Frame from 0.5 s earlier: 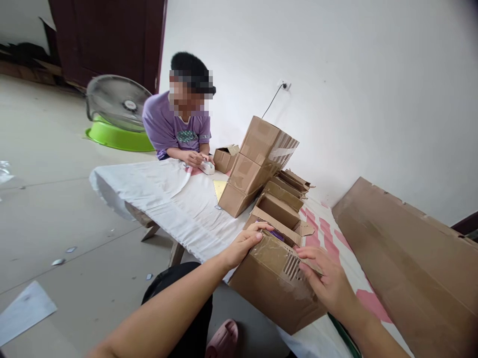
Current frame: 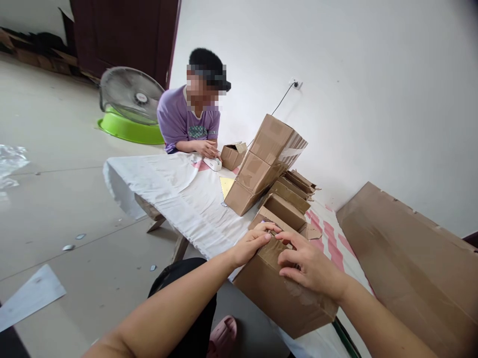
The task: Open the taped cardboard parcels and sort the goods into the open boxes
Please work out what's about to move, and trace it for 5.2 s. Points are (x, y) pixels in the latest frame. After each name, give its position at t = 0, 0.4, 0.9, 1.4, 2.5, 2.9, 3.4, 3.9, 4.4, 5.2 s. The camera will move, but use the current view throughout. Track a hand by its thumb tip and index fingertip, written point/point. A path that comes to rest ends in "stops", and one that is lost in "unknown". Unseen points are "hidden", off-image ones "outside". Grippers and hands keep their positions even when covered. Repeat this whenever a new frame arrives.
left hand: (272, 236)/(282, 242) (273, 237)/(282, 242) (274, 238)/(282, 244) (274, 238)/(281, 246) (274, 238)/(277, 248) (276, 243)/(271, 256) (277, 244)/(275, 255) (276, 243)/(277, 251) (274, 242)/(278, 246) (275, 242)/(279, 243)
right hand: (283, 269)/(281, 269) (285, 270)/(283, 270) (288, 267)/(286, 272) (289, 269)/(283, 267) (288, 261)/(279, 265) (293, 263)/(288, 265) (342, 285)/(343, 290) outside outside outside

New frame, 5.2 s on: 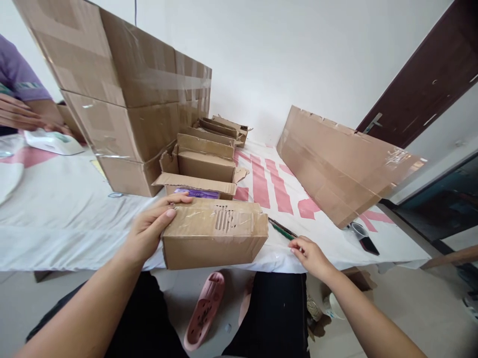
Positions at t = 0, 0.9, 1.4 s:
left hand: (175, 210)/(189, 206) (176, 212)/(185, 220) (173, 212)/(179, 216)
right hand: (294, 248)/(289, 249) (293, 248)/(292, 251) (309, 252)/(313, 253)

